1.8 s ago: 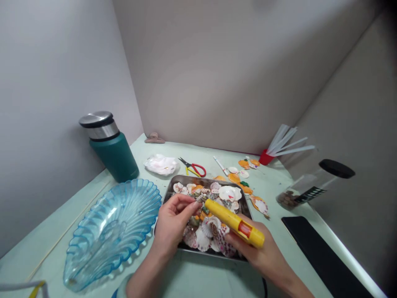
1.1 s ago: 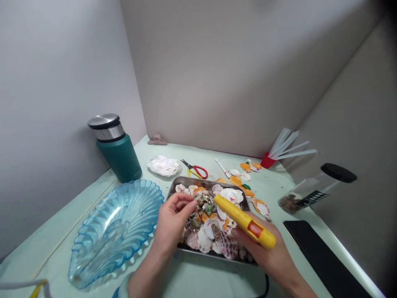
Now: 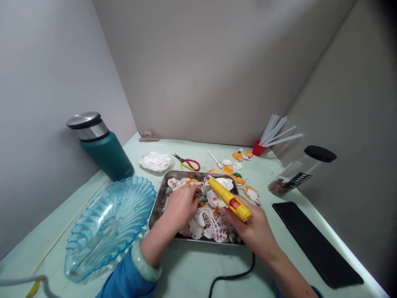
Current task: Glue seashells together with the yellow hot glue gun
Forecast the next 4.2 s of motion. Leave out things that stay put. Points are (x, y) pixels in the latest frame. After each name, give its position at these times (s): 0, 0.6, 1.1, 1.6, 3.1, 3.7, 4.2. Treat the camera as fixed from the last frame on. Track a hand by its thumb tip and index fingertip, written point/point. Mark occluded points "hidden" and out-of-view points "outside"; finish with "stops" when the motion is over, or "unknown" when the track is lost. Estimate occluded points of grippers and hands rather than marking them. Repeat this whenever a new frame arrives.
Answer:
yellow hot glue gun: (230, 199) (234, 203) (227, 215) (225, 222) (230, 220) (231, 212) (229, 213)
green spiral shell with white opening: (203, 199) (198, 193) (189, 189) (190, 190) (189, 191) (192, 192) (192, 193)
left hand: (197, 199)/(203, 196) (196, 197)/(196, 193) (190, 195)/(186, 182) (191, 195)/(186, 181) (189, 197)/(185, 181) (186, 198)/(188, 184) (186, 199)/(193, 184)
right hand: (224, 209)/(224, 206) (225, 212)/(225, 208) (218, 221)/(217, 217) (217, 227)/(216, 216) (215, 224)/(214, 220) (218, 221)/(218, 220) (222, 220)/(220, 219)

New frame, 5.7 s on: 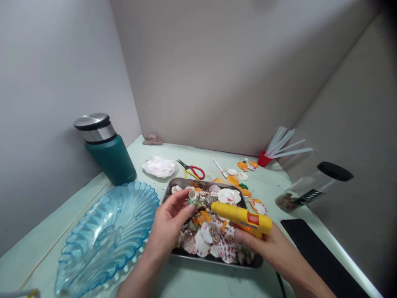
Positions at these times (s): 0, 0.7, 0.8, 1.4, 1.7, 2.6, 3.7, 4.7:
yellow hot glue gun: (243, 218) (244, 224) (244, 225) (243, 226) (242, 229) (235, 218) (230, 194) (218, 199)
green spiral shell with white opening: (194, 197) (195, 201) (195, 201) (197, 201) (196, 200) (177, 190) (181, 193) (180, 194)
left hand: (194, 203)/(191, 191) (197, 210)/(192, 194) (196, 209)/(192, 194) (198, 208)/(194, 194) (197, 207)/(193, 193) (180, 196)/(175, 187) (180, 199)/(179, 190) (182, 199)/(179, 190)
right hand: (235, 231)/(227, 217) (231, 238)/(225, 226) (230, 239)/(225, 227) (230, 235)/(226, 226) (230, 238)/(229, 236) (232, 229)/(231, 226) (221, 210)/(223, 208) (218, 211)/(220, 203)

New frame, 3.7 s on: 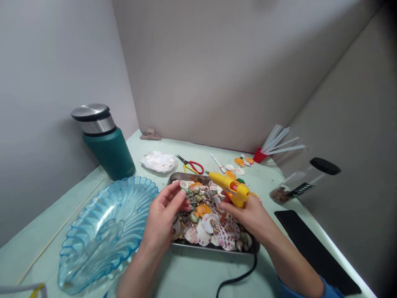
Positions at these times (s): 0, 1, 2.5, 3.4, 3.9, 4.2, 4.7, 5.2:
yellow hot glue gun: (231, 187) (219, 192) (253, 190) (239, 204) (242, 210) (245, 208) (249, 209) (249, 211)
green spiral shell with white opening: (184, 186) (183, 187) (190, 189) (161, 182) (176, 186) (179, 198) (188, 218) (190, 219)
left hand: (185, 192)/(182, 183) (185, 192)/(181, 184) (191, 195)/(187, 184) (161, 188)/(160, 179) (178, 192)/(175, 180) (183, 203)/(180, 191) (189, 226)/(194, 214) (189, 225)/(194, 214)
right hand: (222, 202)/(224, 201) (218, 203)/(220, 196) (238, 198)/(243, 198) (232, 217)/(233, 214) (237, 221)/(239, 221) (238, 221)/(237, 219) (240, 223)/(235, 215) (240, 224)/(234, 212)

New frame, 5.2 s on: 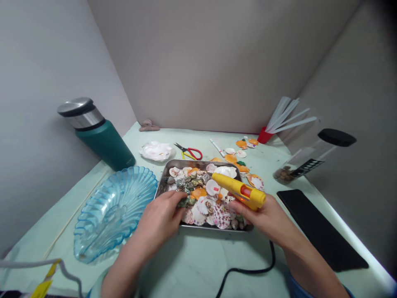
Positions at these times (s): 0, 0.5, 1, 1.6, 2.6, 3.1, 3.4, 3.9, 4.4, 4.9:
yellow hot glue gun: (240, 191) (229, 203) (239, 191) (210, 192) (202, 175) (207, 179) (205, 177) (222, 165) (217, 175) (210, 191)
green spiral shell with white opening: (184, 201) (184, 181) (184, 184) (159, 173) (156, 173) (159, 173) (160, 174) (193, 183) (193, 185) (194, 186)
left hand: (182, 207)/(188, 197) (185, 189)/(184, 174) (184, 191)/(183, 179) (163, 178)/(158, 169) (159, 178)/(156, 170) (163, 179)/(159, 170) (164, 179)/(160, 171) (193, 188)/(193, 179) (194, 191)/(194, 180) (192, 193)/(196, 179)
right hand: (230, 203)/(226, 193) (216, 216)/(224, 217) (230, 200)/(233, 197) (211, 205)/(210, 197) (204, 186)/(203, 179) (211, 189)/(210, 182) (208, 189)/(208, 182) (206, 177)/(210, 180) (200, 182)/(204, 176) (198, 193)/(200, 182)

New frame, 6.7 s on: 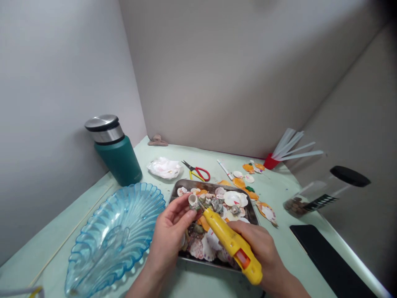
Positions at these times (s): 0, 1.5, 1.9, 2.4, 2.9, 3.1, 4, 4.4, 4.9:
right hand: (226, 249)/(226, 234) (227, 255)/(225, 234) (228, 253)/(224, 235) (228, 254)/(225, 235) (229, 253)/(227, 237) (229, 252)/(226, 238) (228, 251)/(226, 238) (225, 249)/(227, 242) (227, 248)/(229, 241)

